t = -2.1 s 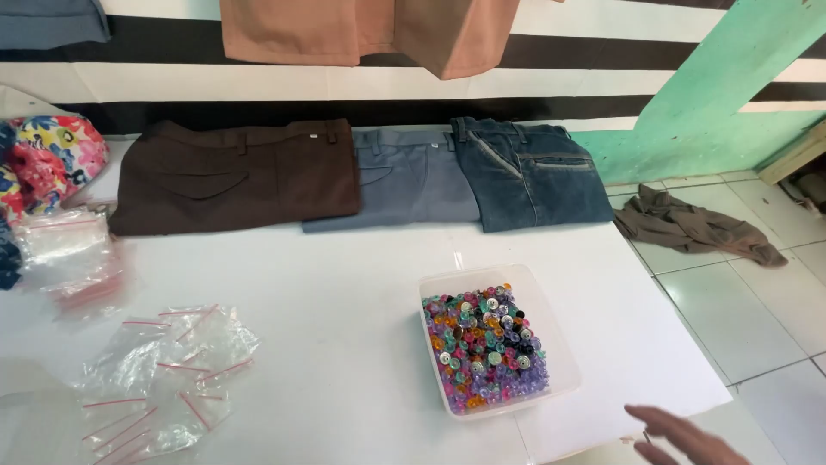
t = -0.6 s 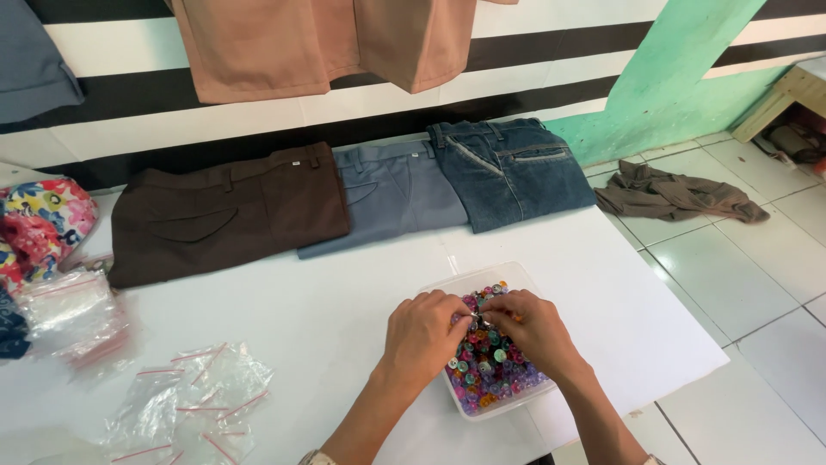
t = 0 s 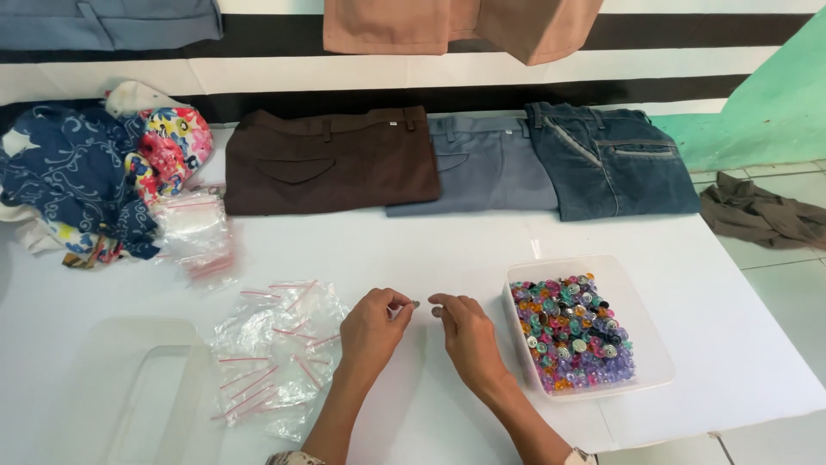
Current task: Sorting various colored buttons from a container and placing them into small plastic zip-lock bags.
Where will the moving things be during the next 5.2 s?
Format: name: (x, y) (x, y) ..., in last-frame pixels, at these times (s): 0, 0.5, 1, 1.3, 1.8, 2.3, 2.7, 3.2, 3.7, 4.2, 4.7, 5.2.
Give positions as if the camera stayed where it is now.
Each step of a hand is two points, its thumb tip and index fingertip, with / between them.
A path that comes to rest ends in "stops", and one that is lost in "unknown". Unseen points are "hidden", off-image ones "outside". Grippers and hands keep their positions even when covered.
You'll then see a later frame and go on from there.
round metal button: hidden hidden hidden hidden hidden hidden hidden hidden hidden hidden (577, 310) (442, 323)
round metal button: hidden hidden hidden hidden hidden hidden hidden hidden hidden hidden (593, 298) (477, 337)
left hand: (409, 307)/(408, 309) (412, 307)/(409, 301) (524, 322)/(528, 311) (561, 342)/(567, 353) (572, 336)/(569, 340) (562, 315)/(560, 309) (568, 300)/(564, 297) (581, 300)/(577, 297) (578, 302)/(575, 298) (576, 304)/(573, 301) (576, 311)/(570, 309) (440, 327)/(439, 328)
right hand: (447, 314)/(431, 300) (439, 305)/(432, 288) (561, 355)/(547, 340) (620, 342)/(611, 331) (619, 349)/(599, 341) (597, 297)/(582, 286) (595, 313)/(581, 304) (605, 315)/(591, 303) (603, 310)/(587, 293) (594, 311)/(589, 307) (605, 301)/(596, 294) (489, 346)/(482, 336)

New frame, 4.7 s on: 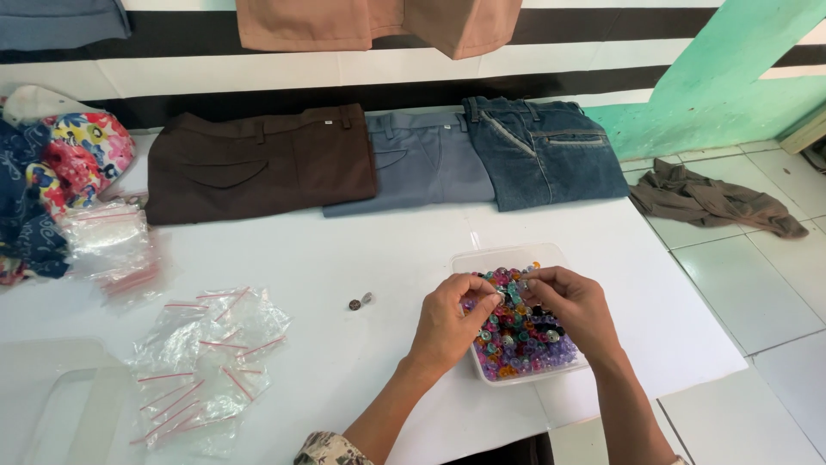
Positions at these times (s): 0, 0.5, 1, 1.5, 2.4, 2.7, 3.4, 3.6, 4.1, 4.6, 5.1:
round metal button: (498, 296) (373, 320) (360, 329) (357, 327) (351, 322) stops
round metal button: (524, 284) (411, 331) (377, 326) stops
left hand: (497, 297)/(492, 296) (370, 324)/(370, 326) (354, 330)/(349, 328) (351, 322)/(348, 312) (466, 326)/(477, 323) (464, 314)/(480, 306) (467, 310)/(488, 302) (483, 303)/(493, 298) (492, 284)/(498, 284) (497, 288)/(500, 287) (510, 272)/(511, 272)
right hand: (528, 285)/(521, 279) (413, 339)/(406, 329) (376, 330)/(370, 321) (377, 340)/(370, 328) (534, 322)/(521, 316) (519, 309)/(514, 308) (546, 302)/(532, 294) (530, 292)/(524, 290) (519, 305)/(517, 300) (523, 286)/(523, 291) (535, 271)/(533, 276)

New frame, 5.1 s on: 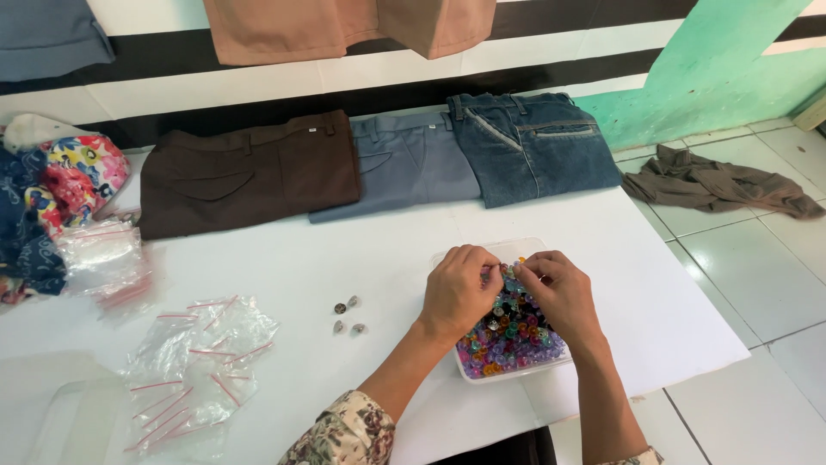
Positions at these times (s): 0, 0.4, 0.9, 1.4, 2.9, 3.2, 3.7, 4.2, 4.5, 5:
round metal button: (501, 267) (378, 340) (346, 351) stops
round metal button: (518, 265) (460, 324) (366, 348) (361, 347) stops
left hand: (491, 269)/(491, 268) (371, 345)/(374, 342) (339, 353)/(337, 350) (338, 354)/(335, 345) (465, 310)/(469, 300) (468, 310)/(471, 302) (476, 308)/(475, 299) (483, 290)/(476, 293) (476, 280)/(471, 286) (473, 276)/(470, 282)
right hand: (516, 266)/(516, 272) (457, 334)/(451, 331) (365, 350)/(364, 344) (360, 350)/(360, 340) (501, 322)/(494, 296) (500, 317)/(491, 287) (500, 306)/(493, 296) (501, 308)/(493, 300) (481, 345)/(469, 330) (486, 307)/(475, 303)

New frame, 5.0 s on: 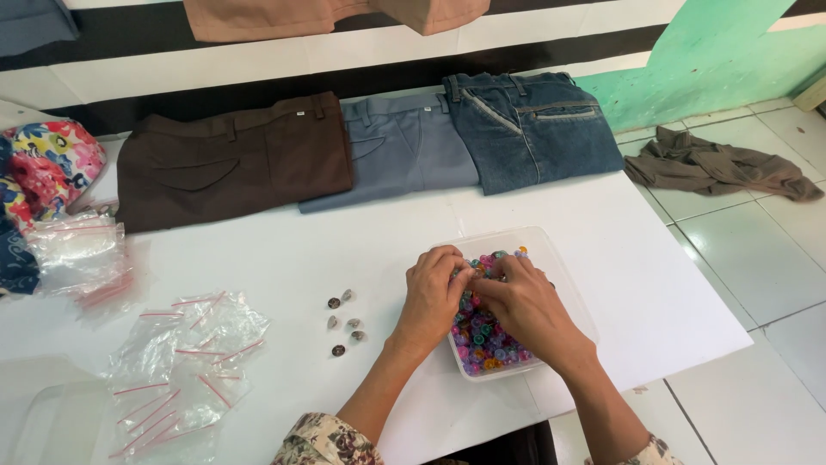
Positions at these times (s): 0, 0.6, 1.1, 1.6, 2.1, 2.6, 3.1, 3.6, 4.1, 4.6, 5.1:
round metal button: hidden hidden (476, 274) (345, 368) stops
round metal button: hidden (488, 299) (493, 284) (384, 380) (363, 362) stops
left hand: (471, 268)/(468, 274) (468, 269)/(464, 276) (470, 274)/(463, 275) (334, 376)/(332, 376) (331, 372)/(331, 373) (324, 373)/(326, 369) (324, 373)/(326, 369) (386, 388)/(391, 375) (541, 354)/(535, 358) (482, 286)/(497, 281) (456, 294)/(477, 289)
right hand: (485, 299)/(473, 294) (491, 295)/(485, 300) (493, 284)/(493, 283) (388, 379)/(384, 370) (362, 364)/(360, 354) (373, 365)/(366, 353) (380, 368)/(370, 358) (419, 423)/(404, 419) (549, 326)/(536, 309) (525, 308)/(524, 316) (540, 291)/(538, 298)

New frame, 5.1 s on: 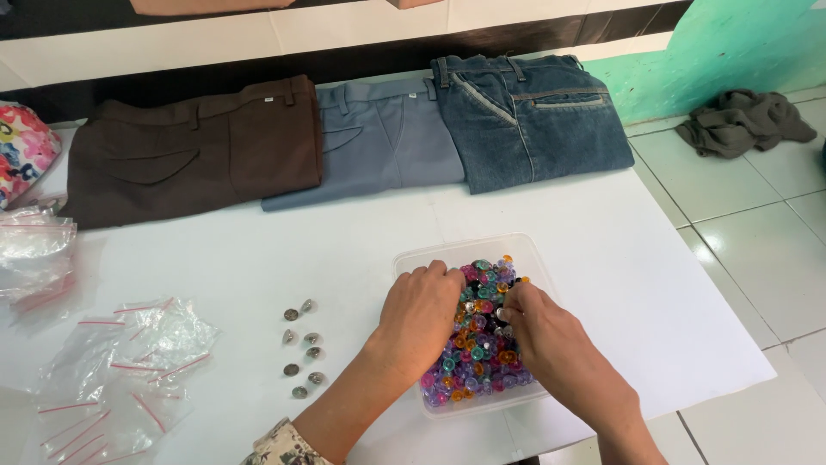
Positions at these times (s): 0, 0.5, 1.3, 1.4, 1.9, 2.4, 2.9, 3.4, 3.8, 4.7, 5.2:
round metal button: hidden hidden hidden hidden (498, 306) (410, 372) (299, 419) (288, 422) stops
round metal button: (502, 314) (534, 308) (546, 310) (545, 309) (543, 308) (475, 351) (312, 414) stops
small clear zip-lock bag: hidden hidden hidden hidden hidden hidden hidden hidden hidden (188, 351) (260, 319)
left hand: (425, 310)/(449, 305) (442, 306)/(468, 299) (474, 305)/(481, 315) (465, 305)/(476, 308) (485, 307)/(502, 307) (385, 380)/(401, 374) (286, 428)/(278, 428) (273, 430)/(263, 418) (143, 464)/(94, 449) (207, 394)/(126, 345) (246, 325)/(242, 328)
right hand: (517, 313)/(514, 321) (548, 312)/(541, 308) (558, 316)/(553, 309) (558, 316)/(552, 309) (555, 314)/(551, 308) (487, 355)/(487, 348) (323, 419)/(322, 412) (321, 417)/(322, 403) (215, 389)/(199, 367) (226, 348)/(214, 333) (284, 329)/(274, 298)

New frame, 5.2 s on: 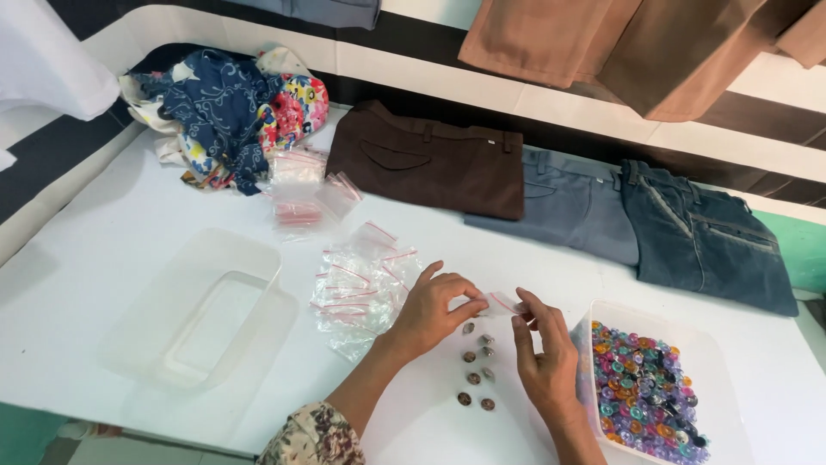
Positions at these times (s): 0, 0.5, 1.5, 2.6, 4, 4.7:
small clear zip-lock bag: (498, 306) (492, 310) (487, 318) (477, 323) (468, 301) (472, 306)
left hand: (486, 306)/(476, 307) (485, 320)/(474, 317) (475, 320)/(471, 323) (492, 337)/(487, 301) (485, 319)/(470, 277) (483, 326)/(475, 280)
right hand: (518, 321)/(520, 295) (503, 341)/(510, 315) (490, 341)/(493, 321) (488, 340)/(496, 329) (507, 322)/(502, 308) (489, 322)/(488, 320)

